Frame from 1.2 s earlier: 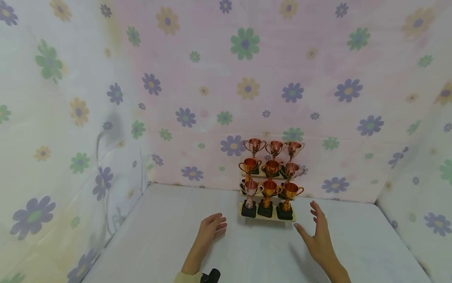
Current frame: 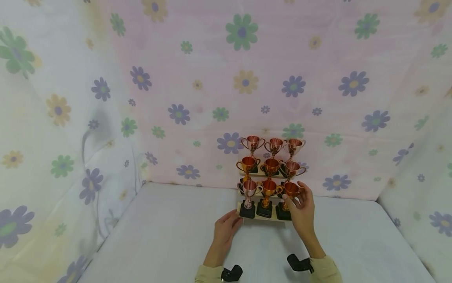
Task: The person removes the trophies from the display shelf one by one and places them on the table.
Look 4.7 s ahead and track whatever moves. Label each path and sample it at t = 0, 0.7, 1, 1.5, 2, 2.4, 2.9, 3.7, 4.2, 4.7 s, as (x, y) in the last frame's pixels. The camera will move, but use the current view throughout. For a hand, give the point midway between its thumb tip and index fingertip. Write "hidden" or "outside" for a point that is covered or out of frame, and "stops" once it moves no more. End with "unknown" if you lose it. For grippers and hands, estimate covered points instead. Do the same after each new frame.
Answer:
small gold trophy: (287, 200) (291, 201) (298, 207) (317, 210) (312, 198) (307, 192) stops
right hand: (286, 188) (289, 190) (297, 196) (317, 199) (309, 188) (303, 181) (304, 181) (304, 188) (305, 212) (286, 206)

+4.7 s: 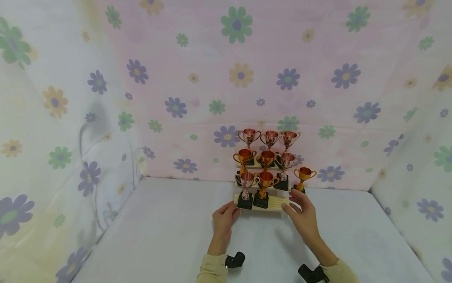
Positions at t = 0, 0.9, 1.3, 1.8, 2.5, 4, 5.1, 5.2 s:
small gold trophy: (263, 188) (264, 189) (264, 189) (268, 189) (283, 202) (334, 198) (325, 185) (324, 184)
right hand: (282, 197) (261, 178) (261, 178) (265, 180) (282, 195) (335, 193) (323, 176) (322, 175)

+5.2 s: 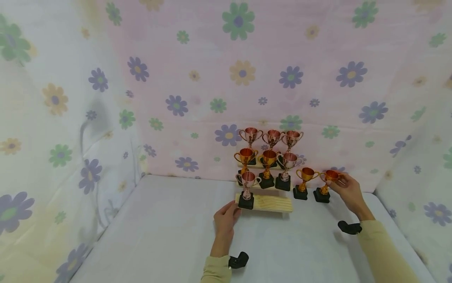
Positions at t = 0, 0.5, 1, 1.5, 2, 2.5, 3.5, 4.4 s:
right hand: (325, 176) (324, 177) (324, 185) (316, 211) (287, 206) (256, 194) (242, 177) (240, 178)

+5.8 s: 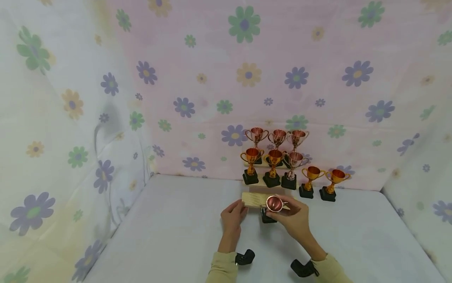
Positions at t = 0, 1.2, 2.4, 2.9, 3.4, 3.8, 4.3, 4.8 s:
small rose-gold trophy: (273, 208) (341, 208) (355, 189) stops
right hand: (267, 204) (339, 202) (352, 181) (350, 180) (351, 181) (351, 181) (351, 183) (356, 197)

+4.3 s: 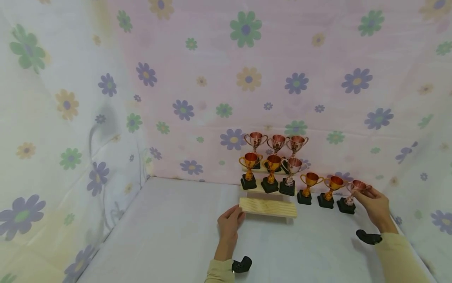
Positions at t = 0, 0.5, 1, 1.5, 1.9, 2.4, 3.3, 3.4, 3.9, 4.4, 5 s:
small rose-gold trophy: (291, 175) (291, 175) (291, 175) (291, 175) (291, 175) (291, 174) (292, 180) (292, 182) (304, 198) (315, 202) (313, 204)
right hand: (350, 190) (354, 204) (333, 216) (306, 173) (292, 161) (287, 162) (287, 170) (288, 174) (300, 192) (312, 196) (310, 196)

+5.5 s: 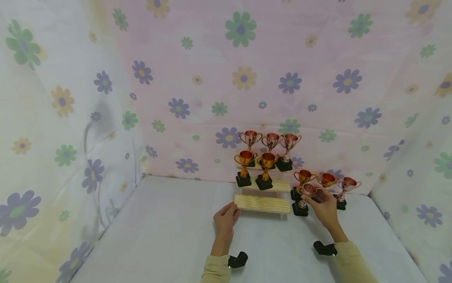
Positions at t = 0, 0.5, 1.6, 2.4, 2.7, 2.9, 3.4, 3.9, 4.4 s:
small gold trophy: (266, 170) (266, 170) (266, 170) (266, 170) (266, 170) (266, 170) (266, 173) (268, 176) (270, 180)
right hand: (302, 191) (301, 192) (293, 226) (273, 174) (271, 169) (270, 166) (264, 163) (263, 166) (265, 171)

